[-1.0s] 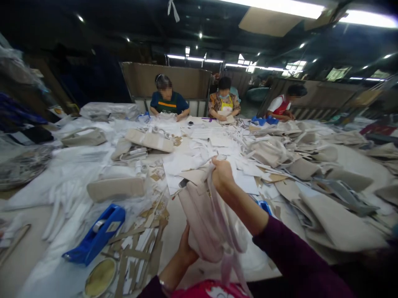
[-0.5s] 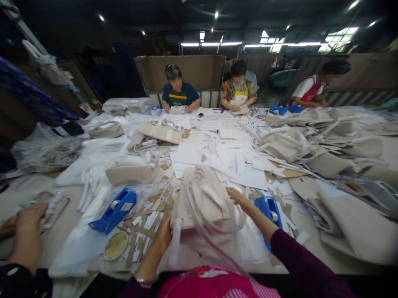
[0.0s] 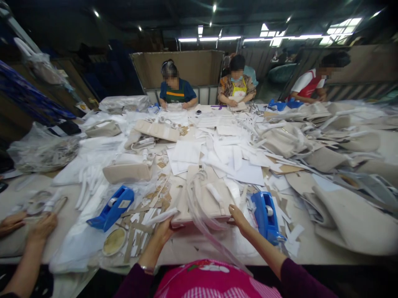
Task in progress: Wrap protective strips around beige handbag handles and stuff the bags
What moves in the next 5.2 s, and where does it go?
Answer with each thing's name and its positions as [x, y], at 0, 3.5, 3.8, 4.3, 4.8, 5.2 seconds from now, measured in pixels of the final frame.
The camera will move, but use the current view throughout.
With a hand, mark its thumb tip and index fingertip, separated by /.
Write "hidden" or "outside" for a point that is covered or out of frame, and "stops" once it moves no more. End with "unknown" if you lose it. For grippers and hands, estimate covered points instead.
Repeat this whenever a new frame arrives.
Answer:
beige handbag with wrapped straps: [200, 201] [201, 201] [202, 202] [200, 202] [207, 200] [211, 192]
right hand: [230, 206]/[227, 204] [218, 190]/[217, 192] [220, 188]/[220, 191] [216, 202]/[218, 190] [217, 194]/[220, 187] [233, 186]/[226, 195]

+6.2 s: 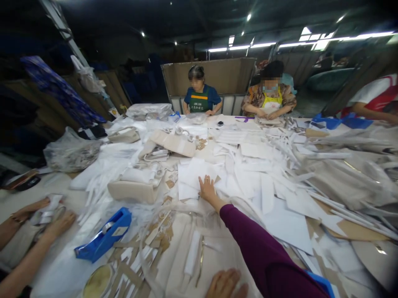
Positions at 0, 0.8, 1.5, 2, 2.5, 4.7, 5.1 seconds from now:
beige handbag with wrapped straps: [202, 257] [214, 265] [210, 278] [216, 276] [216, 275] outside outside
white protective sheet: [198, 174] [214, 229] [214, 262] [218, 259] [215, 260] [223, 272] [223, 272]
left hand: [242, 296]/[244, 286] [186, 265]/[184, 250] outside outside unknown
right hand: [201, 193]/[201, 178] [250, 259]/[233, 242] outside/[211, 279] [200, 293]/[192, 275] [216, 270]/[212, 255] outside outside

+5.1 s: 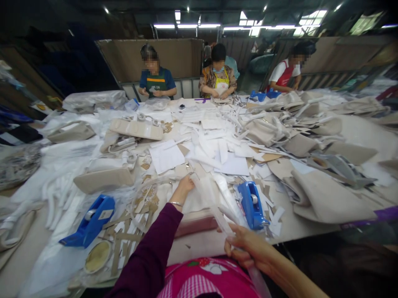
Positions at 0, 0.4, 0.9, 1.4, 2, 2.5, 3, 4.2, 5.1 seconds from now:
beige handbag with wrapped straps: [196, 207] [198, 201] [204, 206] [212, 205] [209, 202] [192, 186] [189, 187] [193, 184] [207, 201]
left hand: [194, 173]/[197, 174] [223, 209]/[226, 206] [199, 176]/[198, 178] [205, 168]/[203, 168] [204, 167]/[201, 163] [195, 167]/[195, 163] [204, 174]/[203, 171] [201, 172]/[201, 179] unknown
right hand: [227, 239]/[222, 230] [206, 175]/[206, 169] [208, 169]/[206, 177] [208, 170]/[206, 174] [208, 165]/[203, 164] [202, 170]/[203, 177] [201, 185]/[200, 187] [199, 195]/[200, 193] [211, 193]/[211, 191]

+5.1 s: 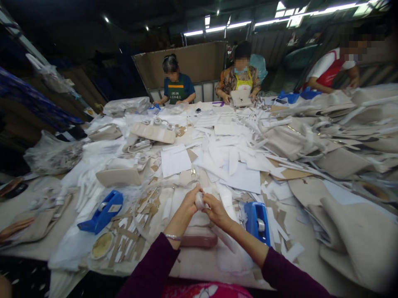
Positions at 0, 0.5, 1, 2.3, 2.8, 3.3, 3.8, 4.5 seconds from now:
beige handbag with wrapped straps: [196, 219] [195, 216] [193, 217] [192, 213] [189, 213] [186, 216] stops
right hand: [203, 211]/[203, 208] [199, 207]/[202, 206] [200, 207]/[198, 205] [208, 197]/[205, 190] [227, 223]/[214, 211] [204, 217]/[200, 220] [201, 208]/[204, 213] [201, 209]/[201, 212]

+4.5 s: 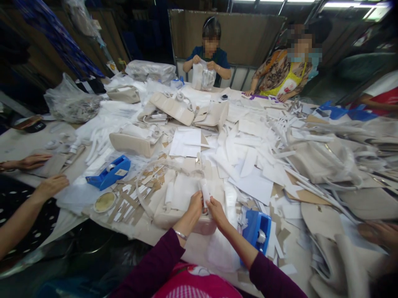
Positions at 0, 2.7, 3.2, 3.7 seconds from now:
right hand: [206, 202]/[205, 204] [132, 224]/[133, 225] [128, 196]/[134, 196] [191, 186]/[194, 187]

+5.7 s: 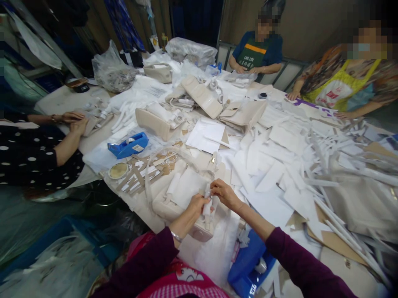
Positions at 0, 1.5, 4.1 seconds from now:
right hand: [213, 192]/[212, 198] [207, 191]/[206, 196] outside

